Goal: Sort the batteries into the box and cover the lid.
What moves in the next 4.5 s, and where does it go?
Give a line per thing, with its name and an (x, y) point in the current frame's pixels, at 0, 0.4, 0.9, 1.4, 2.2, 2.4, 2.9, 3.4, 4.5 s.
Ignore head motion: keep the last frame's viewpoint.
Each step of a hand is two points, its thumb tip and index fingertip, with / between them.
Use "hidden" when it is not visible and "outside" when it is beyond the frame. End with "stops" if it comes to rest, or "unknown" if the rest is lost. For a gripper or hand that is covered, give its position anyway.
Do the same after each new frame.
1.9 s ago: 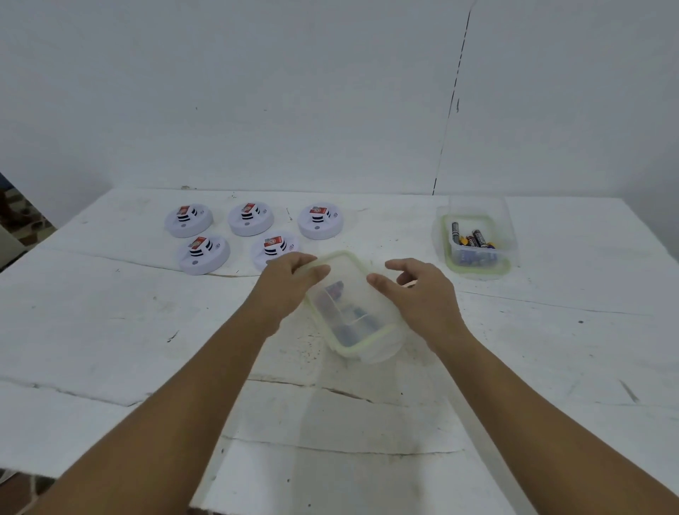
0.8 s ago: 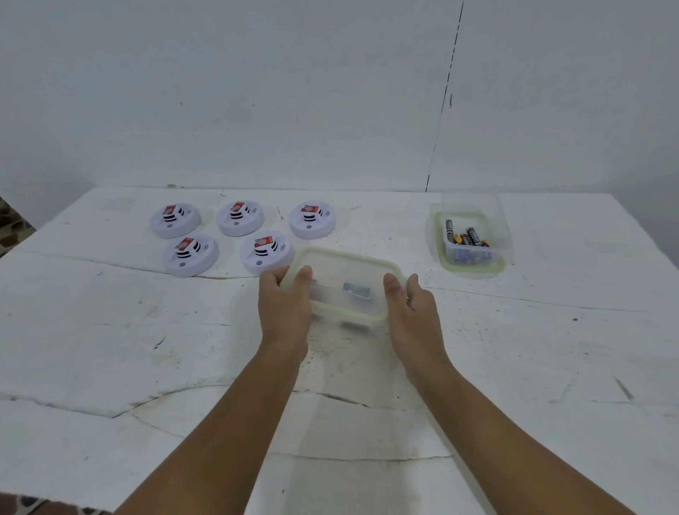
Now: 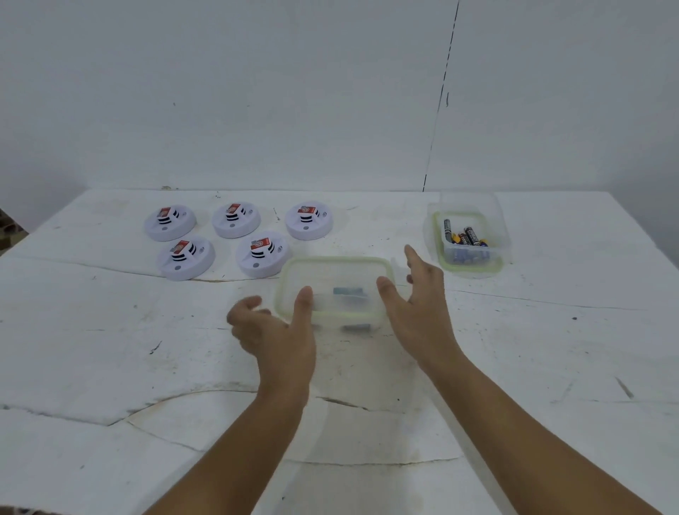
clear lidded box with a few batteries: (335, 294) (355, 280) (377, 232) (378, 226) stops
clear box with many batteries: (470, 231) (470, 231) (470, 231) (470, 231) (474, 255) (468, 271) (466, 288) (396, 303) (345, 355)
clear lid with green rim: (467, 252) (467, 252) (467, 252) (467, 252) (488, 263) (482, 278) (465, 302) (496, 295) (454, 282)
left hand: (304, 285)/(263, 296) (334, 281)/(319, 275) (360, 230)/(366, 229) (359, 216)/(341, 207) (422, 260)/(423, 279) (405, 277)/(398, 299) (411, 285)/(402, 299) (319, 297)/(322, 314) (339, 287)/(340, 293)
right hand: (382, 276)/(408, 245) (393, 281)/(410, 282) (398, 233)/(410, 230) (403, 237)/(421, 217) (439, 273)/(430, 284) (430, 278)/(415, 275) (505, 276)/(505, 283) (432, 277)/(441, 297) (431, 304)/(436, 289)

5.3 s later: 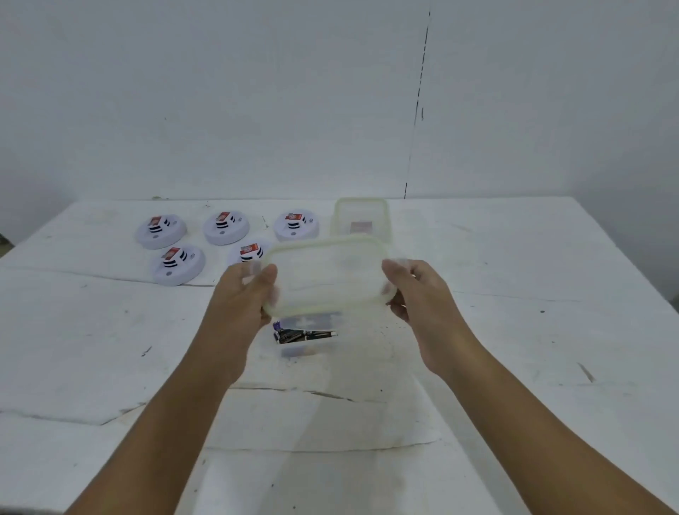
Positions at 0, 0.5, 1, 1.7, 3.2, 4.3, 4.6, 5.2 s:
clear box with many batteries: (324, 330) (324, 330) (286, 320) (291, 315) (291, 311) (408, 321) (472, 290) (464, 230)
clear lid with green rim: (327, 276) (312, 312) (309, 308) (311, 309) (299, 308) (392, 324) (443, 293) (442, 239)
left hand: (268, 263)/(271, 267) (262, 305)/(252, 326) (262, 303)/(238, 291) (256, 312)/(264, 298) (268, 324)/(284, 306) (376, 339)/(372, 318) (421, 293)/(418, 277) (439, 248)/(419, 239)
right hand: (384, 263)/(385, 270) (368, 298)/(364, 278) (369, 297)/(341, 295) (366, 299)/(364, 321) (323, 290)/(324, 313) (412, 307)/(423, 317) (470, 283)/(473, 298) (467, 227)/(464, 243)

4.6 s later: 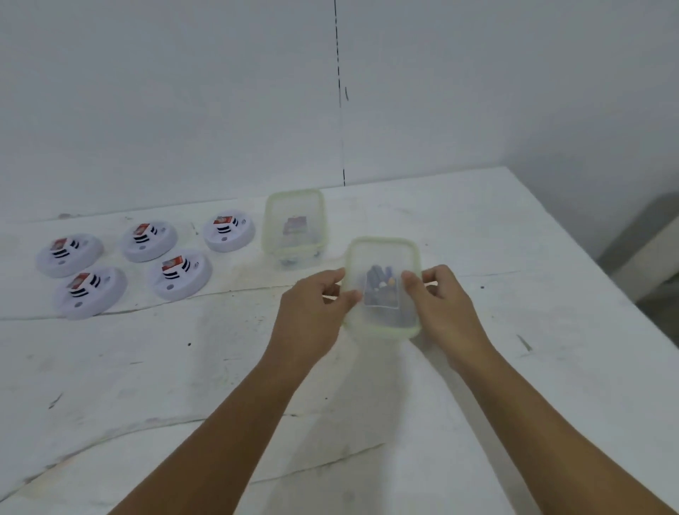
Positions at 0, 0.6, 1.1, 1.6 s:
clear box with many batteries: (382, 292) (381, 234) (373, 221) (371, 220)
clear lid with green rim: (382, 285) (380, 225) (372, 212) (370, 211)
left hand: (358, 288)/(355, 271) (375, 237)/(357, 228) (371, 227)/(347, 212) (373, 223)/(347, 220)
right hand: (408, 271)/(414, 285) (404, 211)/(404, 226) (394, 198)/(393, 211) (389, 195)/(387, 214)

